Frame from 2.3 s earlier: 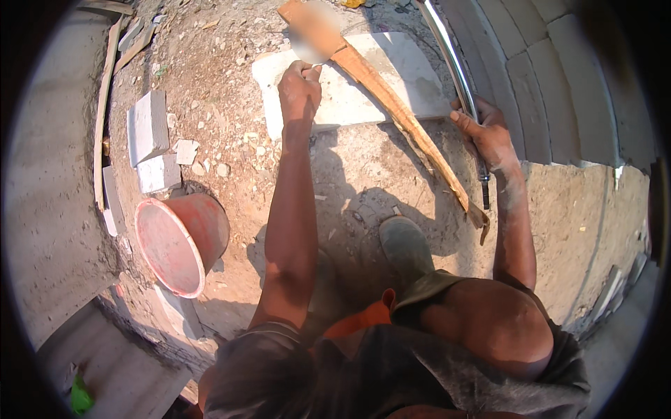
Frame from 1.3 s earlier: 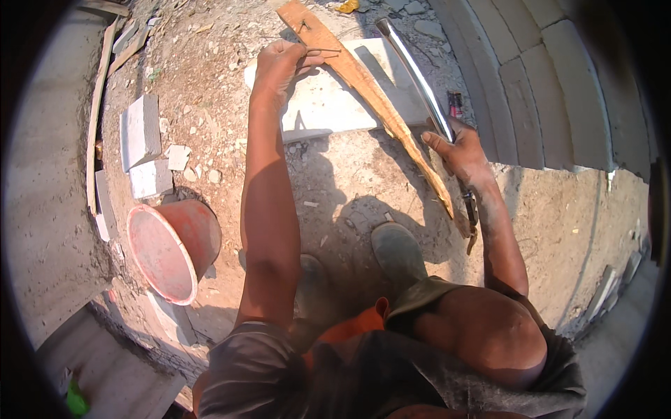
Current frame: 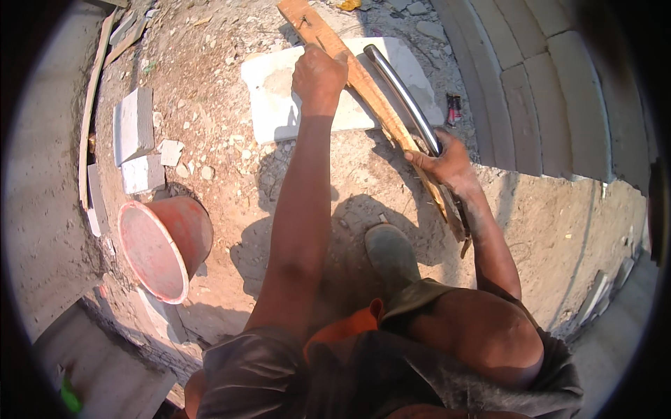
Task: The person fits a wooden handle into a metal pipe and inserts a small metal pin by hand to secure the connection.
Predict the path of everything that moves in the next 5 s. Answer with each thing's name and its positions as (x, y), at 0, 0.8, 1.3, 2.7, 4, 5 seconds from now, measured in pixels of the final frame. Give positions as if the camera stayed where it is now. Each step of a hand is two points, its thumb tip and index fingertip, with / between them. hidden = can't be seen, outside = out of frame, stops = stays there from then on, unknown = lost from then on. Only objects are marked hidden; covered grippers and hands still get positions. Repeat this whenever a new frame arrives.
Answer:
shiny metal pipe: (423, 126) (410, 134) (405, 158) (395, 144) (366, 115) (363, 133)
tapered wooden plank: (380, 105) (383, 99) (384, 105) (352, 110) (331, 115) (331, 115)
long dark nail: hidden (334, 46) (347, 69) (310, 65) (297, 65) (298, 71)
left hand: (341, 55)/(317, 59) (322, 57)/(319, 52) (323, 65)/(332, 55) (287, 71)/(287, 61) (290, 78)/(292, 84) (291, 77)/(290, 81)
right hand: (406, 154)/(419, 138) (431, 175)/(439, 159) (442, 178)/(439, 157) (423, 173)/(424, 147) (385, 168)/(380, 160) (373, 165)/(383, 156)

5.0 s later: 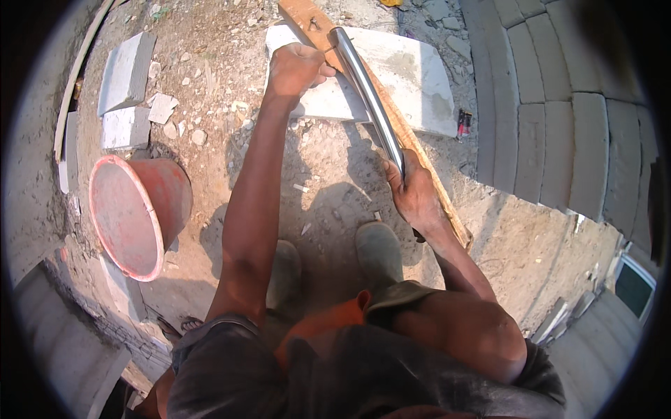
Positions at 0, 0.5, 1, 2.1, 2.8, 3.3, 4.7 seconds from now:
shiny metal pipe: (384, 128) (389, 130) (388, 127) (425, 104) (429, 116) (433, 116) (412, 103)
right hand: (390, 162)/(397, 155) (397, 168)/(403, 160) (401, 168)/(412, 160) (437, 152)/(445, 115) (434, 145)/(439, 121) (439, 152)/(446, 126) (430, 153)/(436, 120)

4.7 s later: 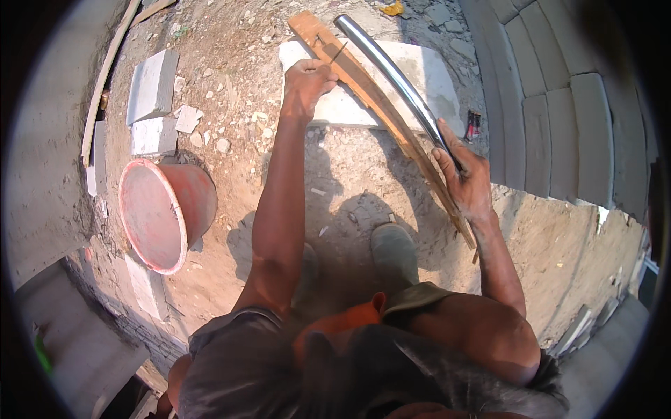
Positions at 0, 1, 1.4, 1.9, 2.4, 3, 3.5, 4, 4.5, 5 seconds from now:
shiny metal pipe: (417, 105) (447, 111) (442, 118) (449, 105) (448, 116) (531, 181) (549, 138) (544, 134) (537, 176) hidden
left hand: (329, 66)/(328, 66) (331, 63)/(327, 70) (322, 55)/(328, 61) (226, 71)/(239, 69) (233, 76)/(234, 74) (475, 145)/(470, 138) (463, 112)/(460, 109) (456, 89)/(453, 79) (475, 166)/(478, 160) (460, 206)/(461, 196)
right hand: (438, 151)/(442, 120) (449, 134)/(458, 117) (444, 136)/(453, 120) (452, 136)/(461, 124) (451, 133)/(455, 129) (538, 129)/(536, 137) (540, 129)/(537, 132) (541, 123)/(539, 124) stops

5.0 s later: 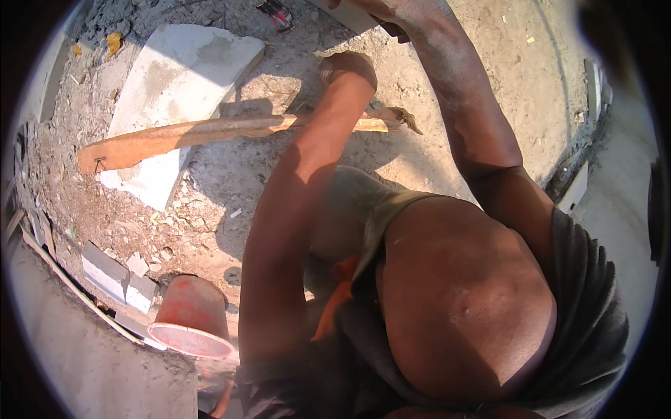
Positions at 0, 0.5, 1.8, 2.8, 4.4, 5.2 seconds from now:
shiny metal pipe: hidden hidden hidden hidden (342, 20) (309, 9)
left hand: (359, 83)/(352, 71) (335, 59)/(335, 52) (153, 92)/(146, 106) (114, 327)/(110, 312) (287, 109)/(273, 102) (260, 147)/(257, 148)
right hand: outside outside outside outside outside (287, 12)/(297, 5)

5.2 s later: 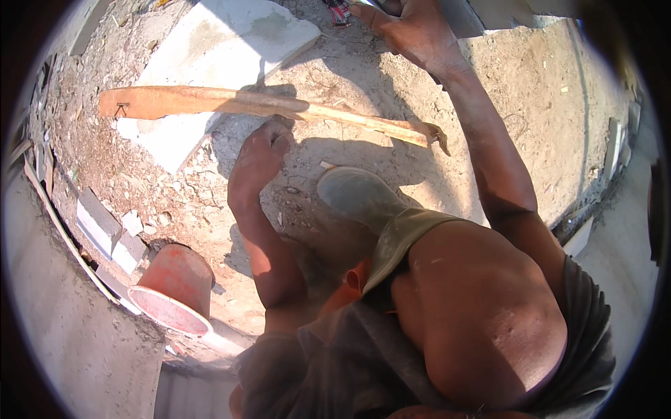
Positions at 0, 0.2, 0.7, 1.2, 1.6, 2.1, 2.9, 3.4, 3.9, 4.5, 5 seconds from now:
shiny metal pipe: (384, 8) (355, 20) (314, 42) stops
small metal nail: (275, 138) (258, 146) hidden hidden hidden (303, 70) (275, 93) (290, 77) (305, 78) (289, 92) (295, 69)
thin bent wire: (342, 92) (342, 92) hidden hidden hidden (325, 31) (303, 57) (270, 54) (302, 72) (295, 96) (290, 78)
left hand: (287, 133)/(283, 134) (274, 142)/(273, 146) (261, 133)/(261, 144) (235, 121)/(234, 130) (233, 99)/(236, 94) (318, 72)/(289, 53) (272, 107)/(292, 72) (296, 86)/(302, 78) (307, 93)/(310, 82) (267, 86)/(281, 70) (295, 81)/(294, 70)
right hand: (353, 6)/(361, 2) (353, 31)/(362, 19) (322, 67)/(333, 61) (306, 60)/(320, 62) (303, 62)/(315, 64) outside/(328, 6) (320, 25)/(317, 41) (288, 33)/(293, 36) (293, 70)/(297, 73) (298, 98)/(300, 92) (311, 27)/(312, 33)

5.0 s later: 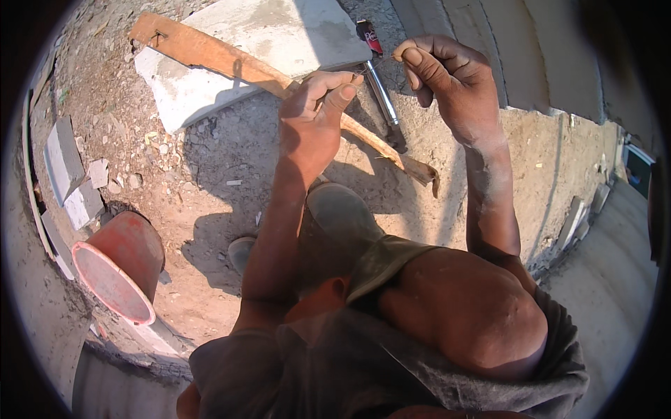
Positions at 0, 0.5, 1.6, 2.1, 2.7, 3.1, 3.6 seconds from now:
small metal nail: (354, 79) (345, 79) (357, 82) (355, 82) (345, 85) (354, 89) (362, 97)
thin bent wire: (351, 84) (356, 67) (360, 79) hidden hidden hidden hidden
left hand: (353, 88)/(350, 79) (340, 92)/(349, 86) (352, 88)/(353, 85) (355, 85)/(374, 80) (345, 91)/(361, 107) (351, 96)/(355, 102) (345, 106)/(356, 92)
right hand: (405, 54)/(394, 58) (391, 58)/(378, 34) (368, 91)/(363, 82) (368, 82)/(367, 73) (366, 76)/(356, 74) (367, 75)/(360, 91) (373, 86)/(367, 87)

